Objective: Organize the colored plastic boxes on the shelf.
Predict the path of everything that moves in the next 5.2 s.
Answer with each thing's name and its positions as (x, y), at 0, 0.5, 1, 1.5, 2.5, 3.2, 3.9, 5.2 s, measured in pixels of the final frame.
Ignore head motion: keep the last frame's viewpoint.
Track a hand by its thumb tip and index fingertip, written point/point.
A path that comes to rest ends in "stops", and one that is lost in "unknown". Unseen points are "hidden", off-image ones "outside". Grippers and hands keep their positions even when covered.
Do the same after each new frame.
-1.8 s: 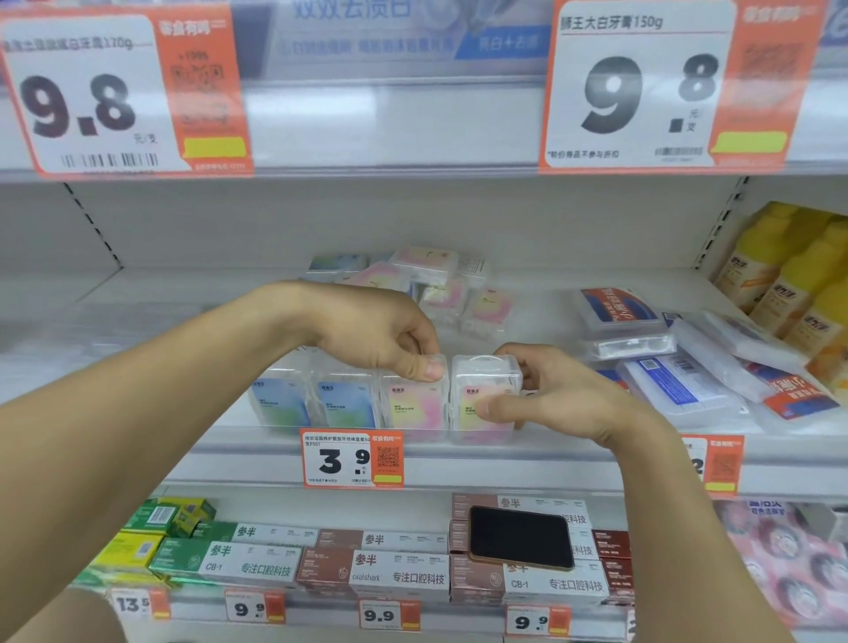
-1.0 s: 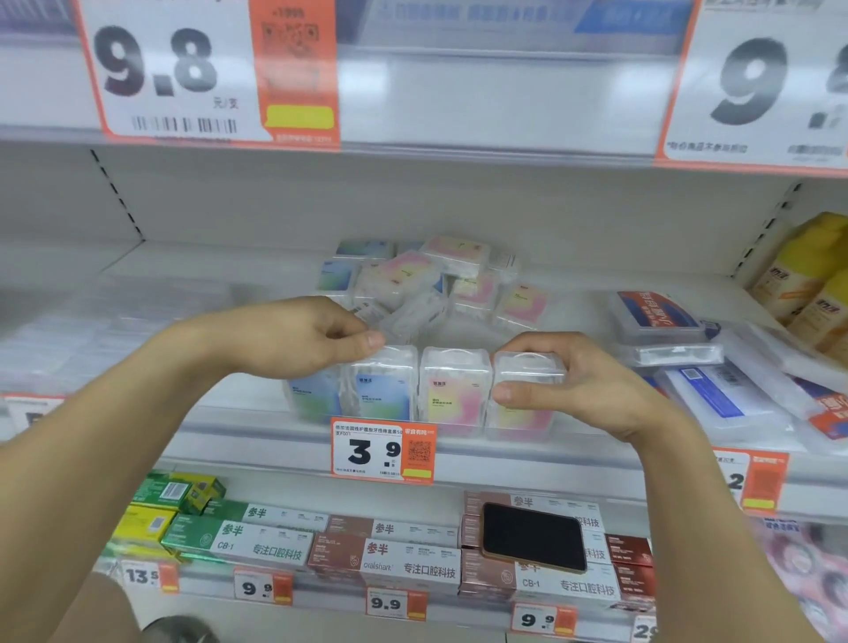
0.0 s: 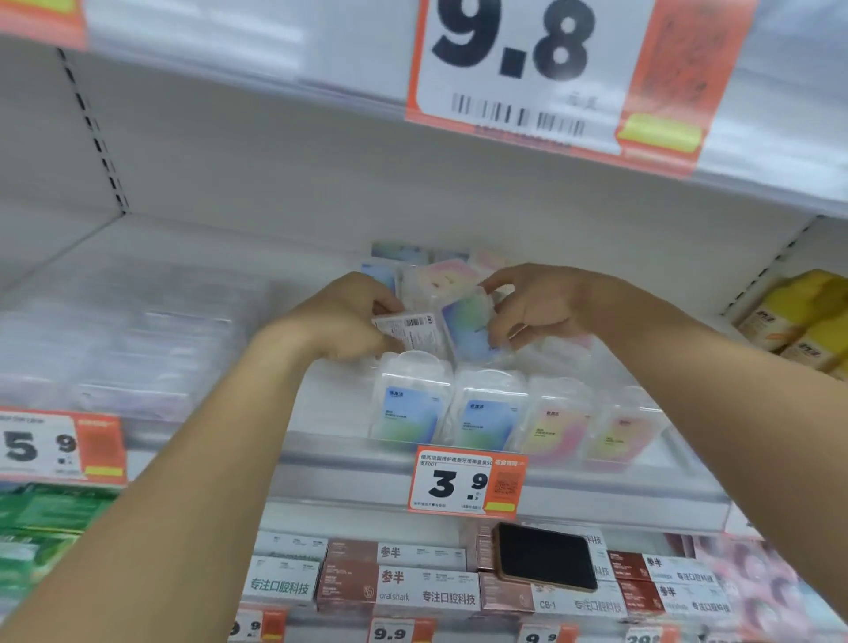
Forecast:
blue-label clear plastic box: (411, 334) (387, 321) (390, 332) (390, 325) (414, 347) stops
blue-label clear plastic box: (472, 326) (472, 320) (469, 326) (483, 337) (488, 352) (490, 360) stops
pink-label clear plastic box: (440, 281) (440, 281) (440, 281) (440, 281) (440, 281) (440, 281) (433, 291) (503, 275)
left hand: (409, 351)/(406, 317) (332, 326)/(390, 319) (399, 339)/(372, 303) (383, 319)/(402, 284) (410, 330)/(422, 340) (415, 334)/(427, 347) (396, 300)/(385, 268) (506, 255)/(521, 212)
right hand: (492, 349)/(473, 305) (483, 337)/(471, 301) (480, 320)/(483, 297) (473, 292)/(473, 307) (476, 340)/(473, 351) (476, 351)/(483, 364) (419, 329)/(422, 266) (601, 328)/(607, 292)

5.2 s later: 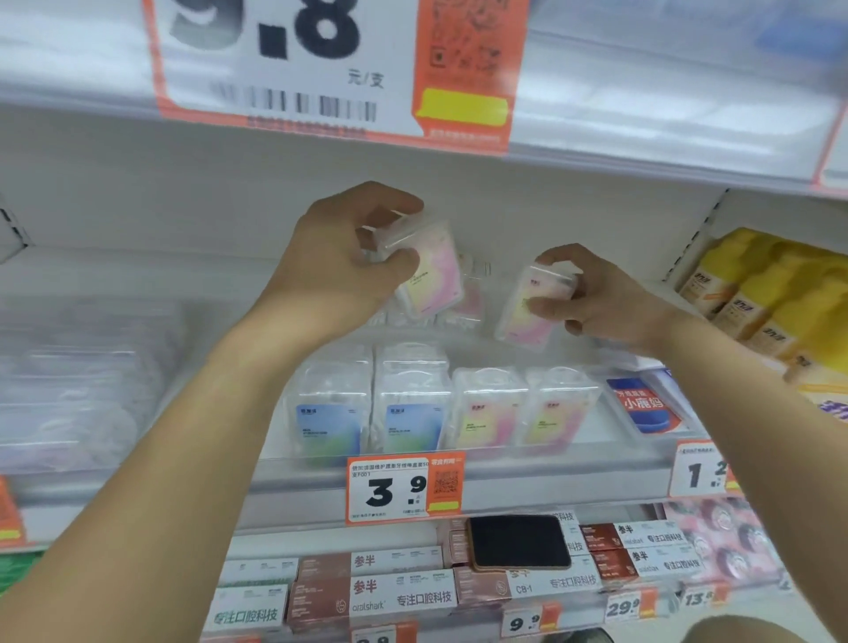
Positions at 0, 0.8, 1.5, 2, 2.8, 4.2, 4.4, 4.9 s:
pink-label clear plastic box: (424, 268) (487, 341) (475, 352) (475, 360) (484, 356) stops
pink-label clear plastic box: (534, 306) (539, 336) (535, 353) (545, 362) (549, 359) stops
pink-label clear plastic box: (436, 262) (436, 262) (436, 262) (436, 262) (436, 262) (436, 262) (429, 262) (455, 283)
left hand: (412, 248)/(421, 202) (514, 330)/(507, 322) (520, 326)/(471, 343) (522, 334)/(481, 353) (454, 280)/(433, 304) (374, 280)/(379, 293) (344, 268)/(353, 280) (374, 291)/(368, 265)
right hand: (533, 310)/(536, 272) (563, 308)/(548, 312) (554, 340)/(539, 346) (560, 350)/(536, 361) (579, 337)/(524, 343) (473, 254)/(480, 250) (424, 265)/(446, 230) (476, 304)/(448, 245)

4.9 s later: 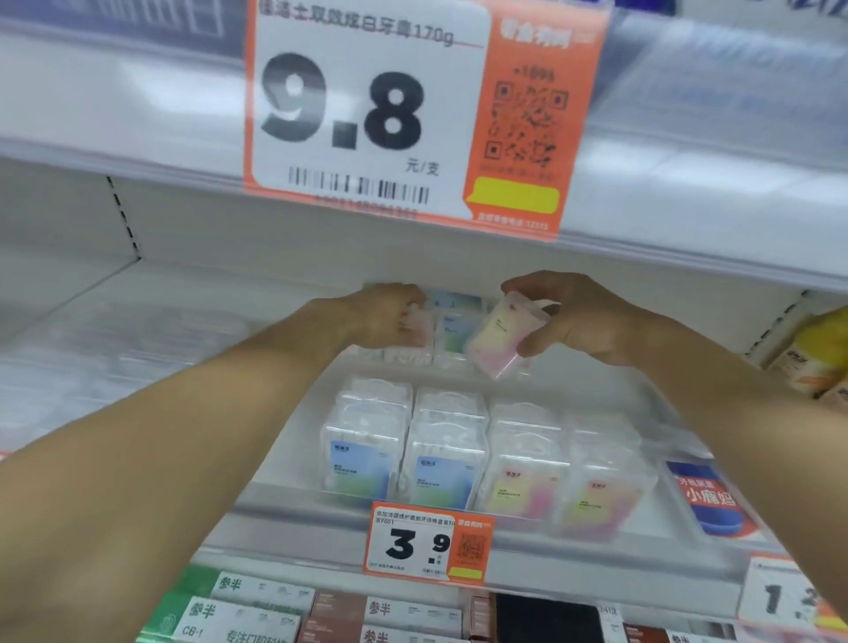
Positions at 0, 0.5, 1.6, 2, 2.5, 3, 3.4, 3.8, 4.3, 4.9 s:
pink-label clear plastic box: (411, 333) (418, 339) (515, 385) stops
pink-label clear plastic box: (505, 334) (535, 368) (580, 395) (584, 401) (586, 404) (590, 401) hidden hidden hidden hidden
blue-label clear plastic box: hidden hidden hidden hidden hidden (367, 334) (361, 332) (353, 338) (371, 348) (381, 367)
blue-label clear plastic box: (457, 335) (457, 335) (457, 335) (457, 335) (457, 335) (457, 335) (458, 333) (444, 355) (444, 358) (453, 370)
left hand: (423, 332)/(421, 306) (431, 364)/(440, 302) (533, 363)/(529, 371) (532, 374)/(533, 383) (534, 379)/(532, 389) (404, 300)/(393, 297) (376, 360)/(372, 303) (353, 385)/(356, 301) (370, 312)/(372, 325) (374, 345)/(393, 344)
right hand: (524, 359)/(502, 296) (537, 357)/(520, 332) (597, 382)/(580, 382) (600, 392)/(575, 398) (595, 403)/(567, 396) (599, 329)/(600, 316) (447, 348)/(451, 307) (443, 388)/(438, 337) (445, 368)/(444, 346) (436, 359)/(446, 371)

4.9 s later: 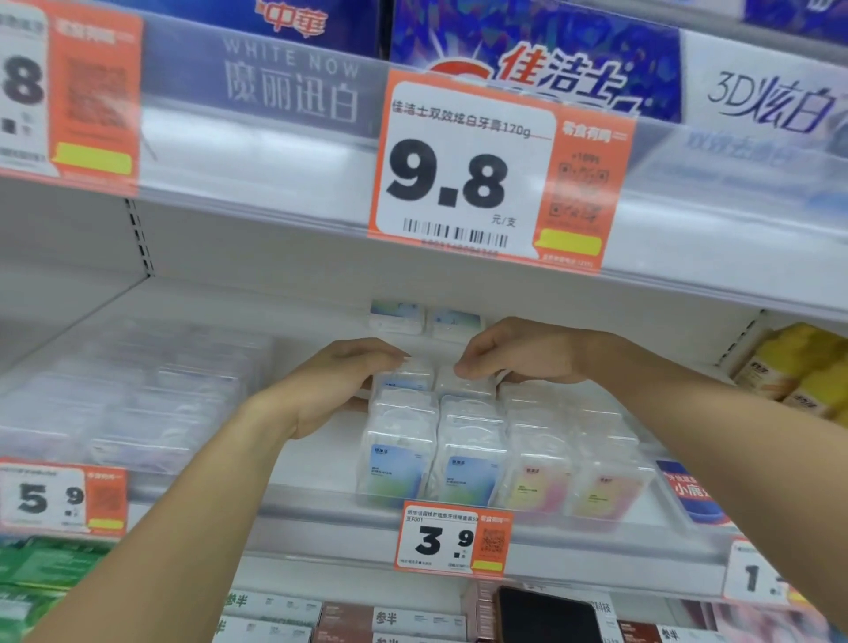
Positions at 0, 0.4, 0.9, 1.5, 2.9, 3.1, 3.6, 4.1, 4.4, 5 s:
blue-label clear plastic box: (396, 316) (396, 316) (396, 316) (396, 316) (401, 344) (410, 351) (403, 362) (404, 365) (404, 363) hidden
blue-label clear plastic box: (454, 323) (454, 323) (454, 323) (453, 324) (461, 352) (465, 358) (466, 371) stops
left hand: (397, 358)/(414, 357) (403, 366)/(422, 370) (407, 370)/(428, 376) (389, 337)/(412, 359) (411, 304)/(407, 334) (420, 323)/(420, 345) (418, 350)/(408, 358) (422, 352)/(417, 368) (420, 344)/(422, 371) (539, 350)/(506, 341)
right hand: (454, 371)/(461, 382) (458, 374)/(475, 387) (455, 375)/(487, 399) (452, 331)/(461, 303) (455, 334)/(457, 342) (462, 338)/(457, 350) (460, 360)/(457, 369) (469, 364)/(470, 373) (497, 318)/(493, 333) (515, 344)/(538, 325)

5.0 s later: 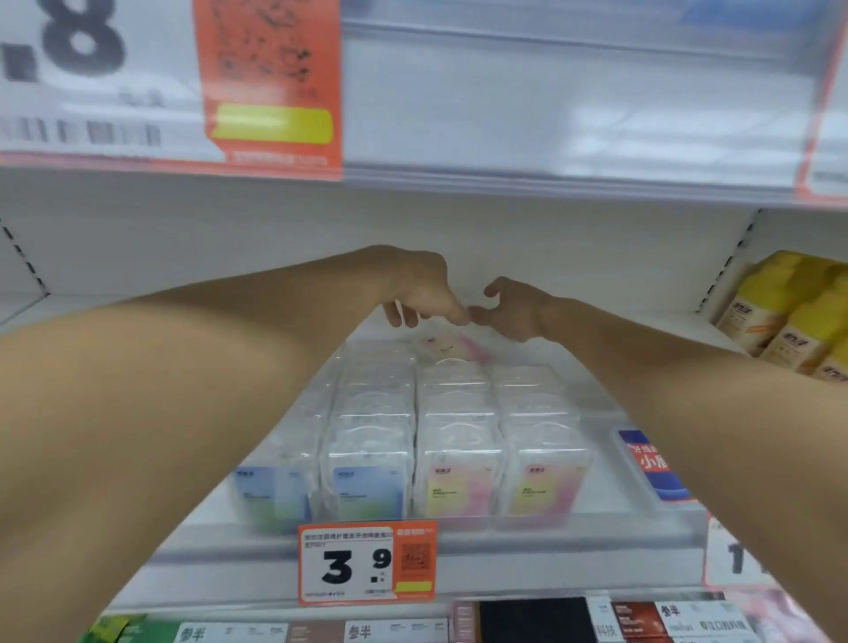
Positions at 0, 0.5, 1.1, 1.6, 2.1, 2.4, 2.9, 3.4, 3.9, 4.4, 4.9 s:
pink-label clear plastic box: (450, 349) (449, 331) (423, 323) (424, 326) (427, 332) (438, 340) (450, 352) stops
pink-label clear plastic box: hidden (493, 338) (510, 327) (498, 323) (493, 334) (499, 343) (514, 351) (518, 356) stops
left hand: (476, 321)/(442, 315) (455, 335)/(436, 308) (435, 291)/(433, 288) (437, 299)/(436, 293) (445, 308)/(446, 301) (451, 309)/(458, 317) (466, 331)/(460, 338) (466, 336)/(454, 347) (438, 340)/(420, 361) (380, 288)/(368, 312) (326, 355)/(305, 324)
right hand: (458, 317)/(488, 293) (495, 339)/(494, 326) (543, 327)/(517, 311) (524, 332)/(525, 282) (508, 320)/(502, 312) (508, 322)/(494, 324) (522, 338)/(505, 348) (524, 340)/(507, 359) (511, 344)/(499, 345) (539, 357)/(531, 333) (525, 377)/(531, 335)

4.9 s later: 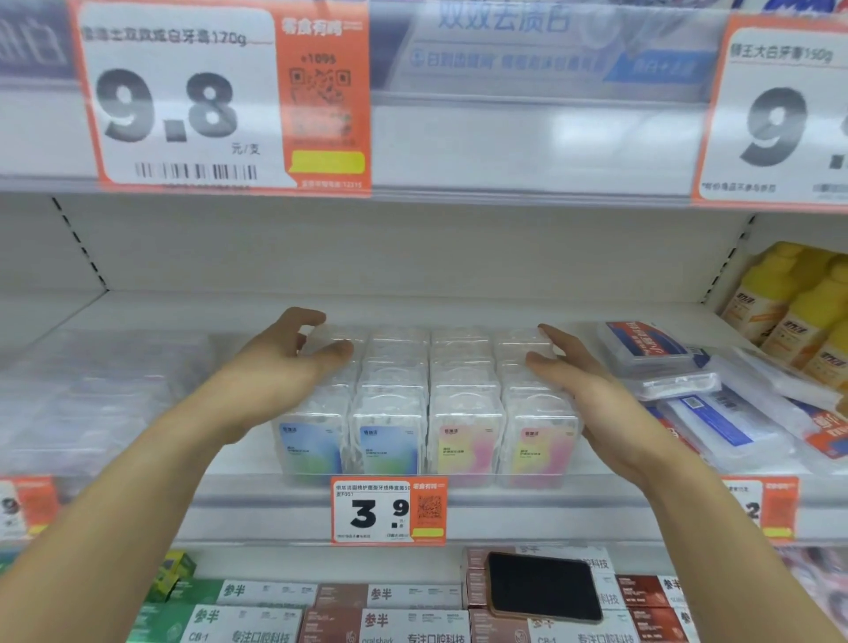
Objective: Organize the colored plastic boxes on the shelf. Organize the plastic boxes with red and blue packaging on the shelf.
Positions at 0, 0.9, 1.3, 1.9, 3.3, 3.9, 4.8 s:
red and blue plastic box: hidden hidden hidden (667, 399) (686, 427) (691, 422) (708, 443)
red and blue plastic box: hidden hidden hidden (753, 371) (784, 425) (803, 420) (772, 443)
plastic box with blue barcode label: (722, 423) (722, 423) (684, 390) (670, 350) (708, 367) stops
red and blue plastic box: (782, 379) (782, 379) (722, 359) (694, 323) stops
left hand: (352, 336)/(334, 311) (753, 472)/(739, 375) (707, 418)/(683, 355) (680, 428)/(653, 358) (692, 437)/(660, 394) (693, 429)/(669, 390) (732, 459)/(713, 417)
right hand: (524, 356)/(532, 320) (750, 459)/(785, 362) (703, 410)/(714, 343) (692, 368)/(706, 335) (789, 404)/(796, 383) (803, 401)/(824, 382) (757, 449)/(772, 413)

